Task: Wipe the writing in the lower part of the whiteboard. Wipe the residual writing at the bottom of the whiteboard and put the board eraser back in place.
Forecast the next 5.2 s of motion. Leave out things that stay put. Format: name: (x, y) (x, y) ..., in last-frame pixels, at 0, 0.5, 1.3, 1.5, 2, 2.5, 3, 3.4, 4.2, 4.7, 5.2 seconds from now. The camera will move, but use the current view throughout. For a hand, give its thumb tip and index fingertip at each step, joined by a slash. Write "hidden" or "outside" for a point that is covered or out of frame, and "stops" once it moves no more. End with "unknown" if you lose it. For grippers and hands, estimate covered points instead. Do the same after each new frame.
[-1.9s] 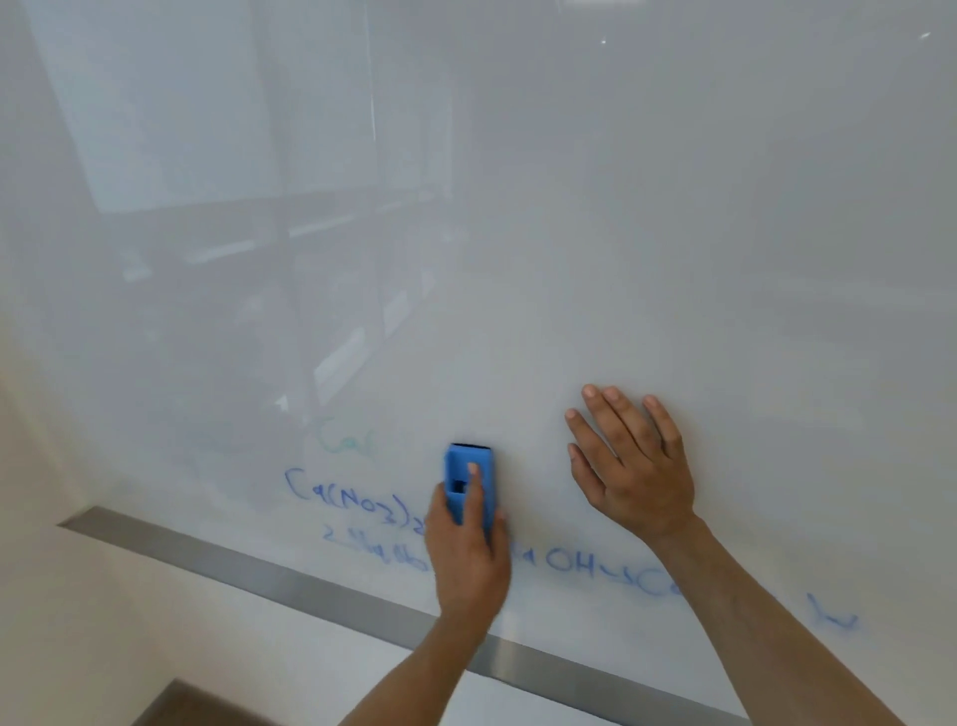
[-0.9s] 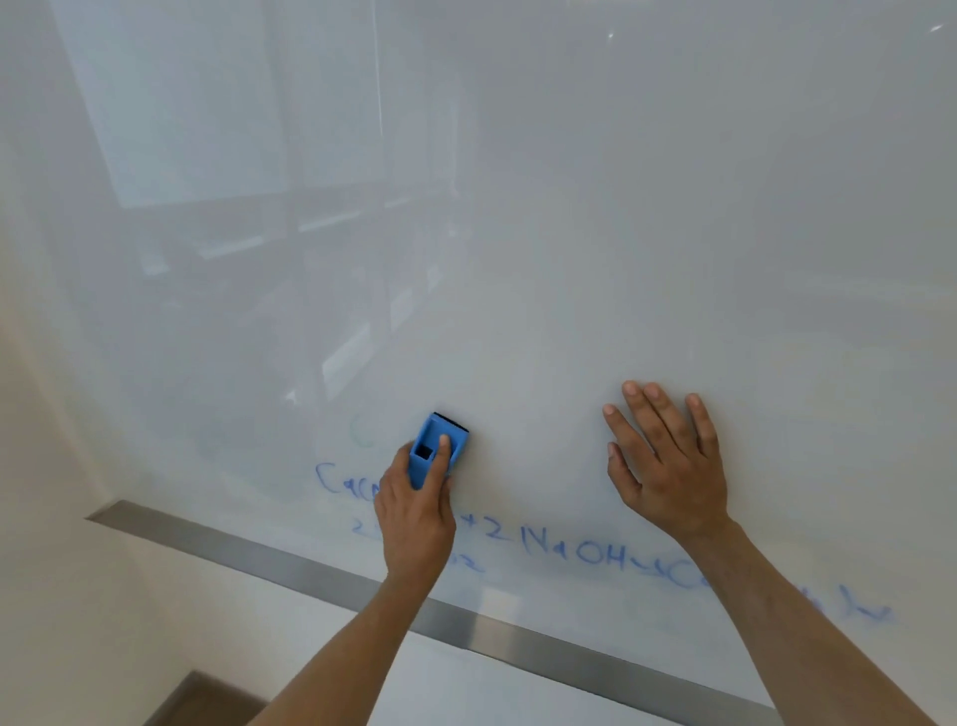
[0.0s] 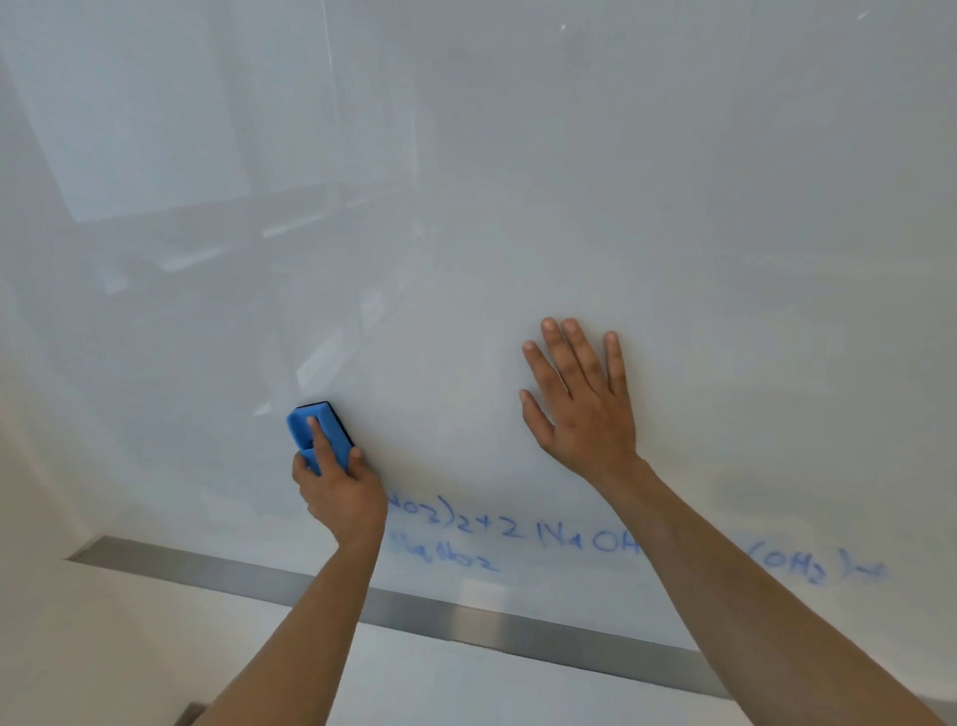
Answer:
blue whiteboard eraser: (325, 442) (440, 482) (664, 559) (783, 586) (906, 598) (770, 574) (712, 558) (733, 556) (707, 560) (567, 556) (589, 562)
left hand: (354, 454)/(311, 422) (443, 526)/(456, 467) (624, 487)/(624, 470) (636, 427)/(653, 394) (638, 426)/(661, 387) (637, 427)/(660, 388) (638, 427)/(661, 388) (636, 427)/(659, 387) (635, 427)/(660, 388) (636, 429)/(659, 388) (612, 518)/(624, 498)
right hand: (529, 382)/(536, 332) (525, 391)/(533, 342) (648, 586)/(700, 578) (749, 598)/(811, 616) (868, 599)/(910, 610) (755, 599)/(808, 580) (687, 580)/(738, 568) (710, 578)/(768, 565) (694, 591)/(739, 567) (561, 601)/(591, 551) (582, 586)/(590, 540)

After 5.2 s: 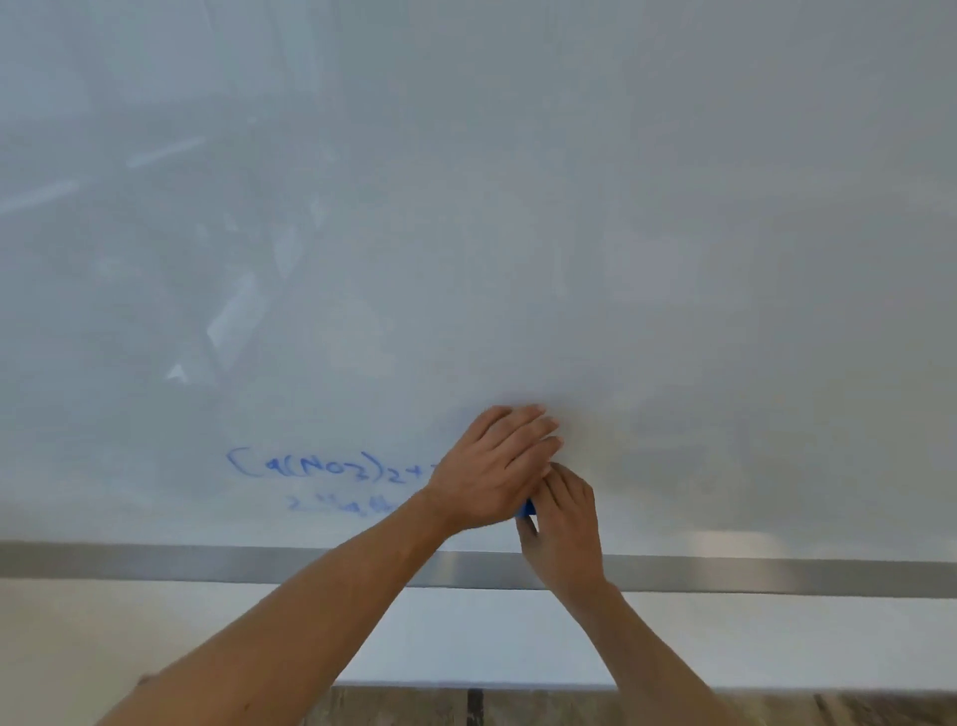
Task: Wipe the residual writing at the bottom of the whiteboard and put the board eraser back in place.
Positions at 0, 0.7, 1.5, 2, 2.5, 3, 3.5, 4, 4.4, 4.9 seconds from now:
blue whiteboard eraser: (520, 497) (390, 465) (240, 472) (221, 468) (379, 488) (399, 489) (334, 495) (428, 486) (414, 487) (493, 483)
left hand: (539, 454)/(551, 432) (390, 493)/(358, 453) (269, 482)/(214, 469) (252, 472)/(204, 466) (382, 522)/(357, 479) (421, 503)/(377, 483) (364, 492)/(327, 492) (451, 477)/(418, 482) (424, 469)/(397, 483) (482, 509)/(497, 449)
right hand: (516, 518)/(521, 475) (466, 440)/(457, 396) (455, 322)/(467, 264) (457, 323)/(470, 266) (455, 322)/(466, 266) (457, 322)/(467, 265) (459, 324)/(466, 269) (458, 323)/(466, 269) (460, 324)/(467, 269) (467, 331)/(468, 278)

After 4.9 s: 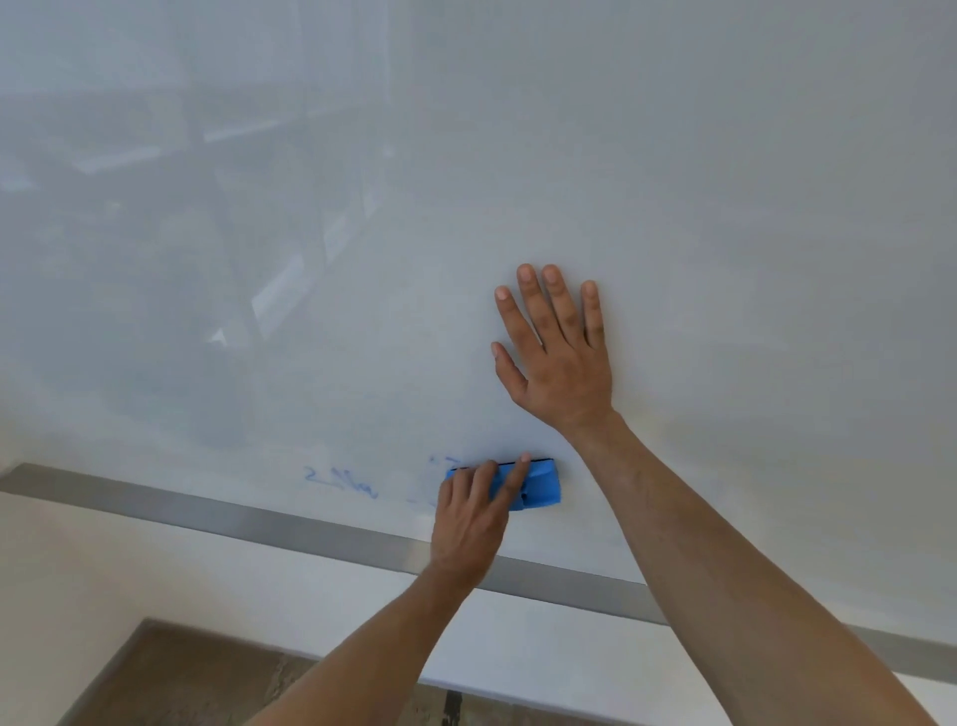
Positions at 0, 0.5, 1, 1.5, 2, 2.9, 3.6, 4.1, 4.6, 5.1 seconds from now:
blue whiteboard eraser: (505, 485) (436, 479) (450, 481) (539, 489) (475, 474) (430, 487) (513, 497) (401, 489) (414, 491) (302, 471)
left hand: (491, 509)/(515, 453) (460, 491)/(410, 471) (479, 489)/(422, 475) (548, 514)/(521, 469) (491, 488)/(445, 461) (454, 496)/(405, 477) (533, 521)/(493, 484) (427, 485)/(376, 482) (428, 513)/(382, 476) (329, 483)/(283, 472)
right hand: (503, 331)/(512, 280) (505, 333)/(513, 283) (508, 334)/(512, 282) (510, 339)/(513, 288) (509, 340)/(511, 288) (511, 339)/(513, 289) (510, 338)/(514, 289) (496, 346)/(500, 296) (426, 359)/(410, 312) (422, 356)/(414, 310)

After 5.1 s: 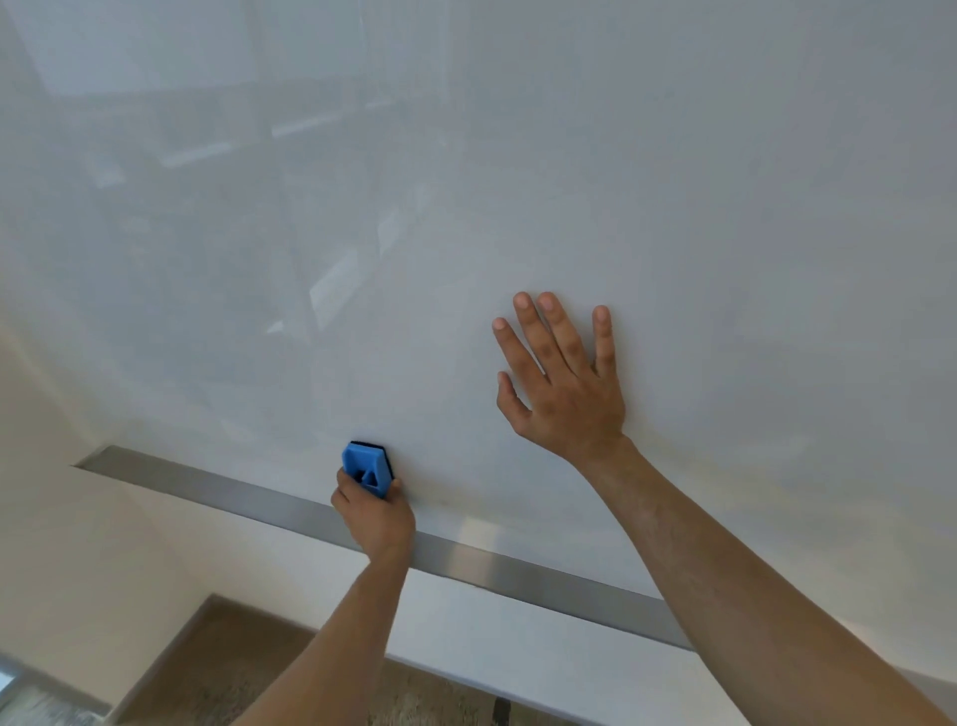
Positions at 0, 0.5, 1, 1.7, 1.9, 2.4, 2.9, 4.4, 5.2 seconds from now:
blue whiteboard eraser: (369, 473) (393, 470) (448, 480) (441, 500) (494, 502) (459, 492) (570, 499) outside outside
left hand: (397, 487)/(351, 472) (418, 483)/(363, 458) (460, 501)/(415, 456) (470, 506)/(430, 493) (519, 513)/(467, 486) (486, 492)/(431, 481) (606, 512)/(577, 491) (600, 75)/outside (593, 92)/outside
right hand: (510, 361)/(508, 310) (508, 361)/(508, 310) (507, 361)/(505, 311) (510, 360)/(504, 312) (511, 360)/(505, 312) (516, 362)/(507, 313) (544, 420)/(551, 369) outside outside

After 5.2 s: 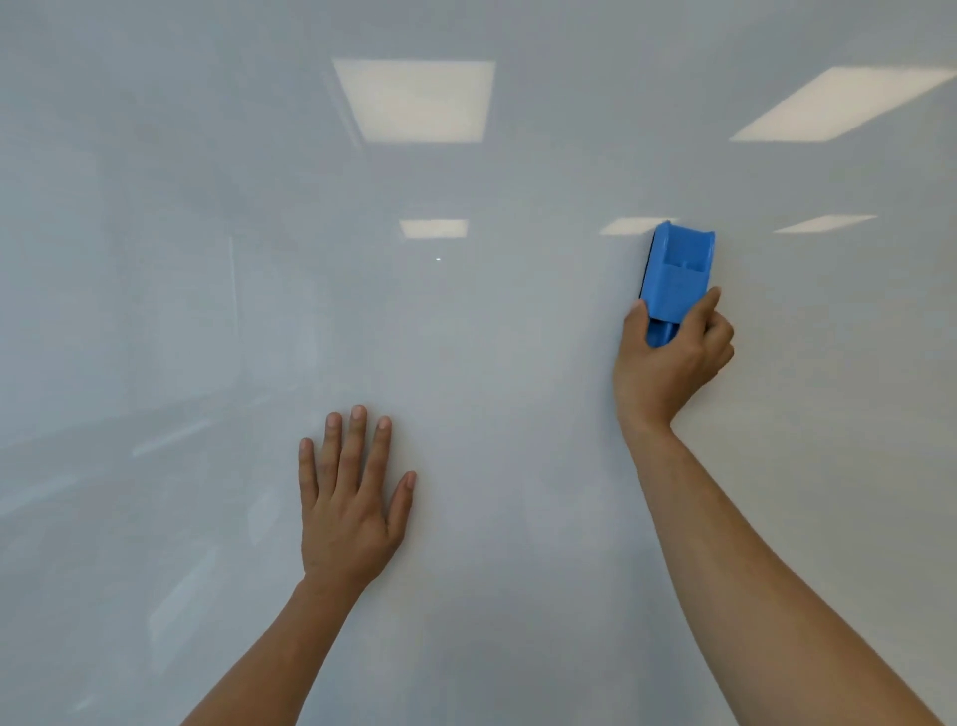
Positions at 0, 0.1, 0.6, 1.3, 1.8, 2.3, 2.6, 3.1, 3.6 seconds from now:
blue whiteboard eraser: (674, 284) (634, 250) (333, 326) (664, 543) (586, 717) outside outside outside outside
left hand: (402, 468)/(375, 414) (401, 472)/(377, 416) (404, 470)/(377, 412) (425, 481)/(406, 430) (490, 550)/(482, 500) (488, 552)/(481, 502) (488, 551)/(479, 503) outside outside
right hand: (642, 306)/(715, 293) (604, 272)/(676, 255) (358, 360)/(364, 290) (641, 567)/(694, 552) outside/(625, 708) outside outside outside outside

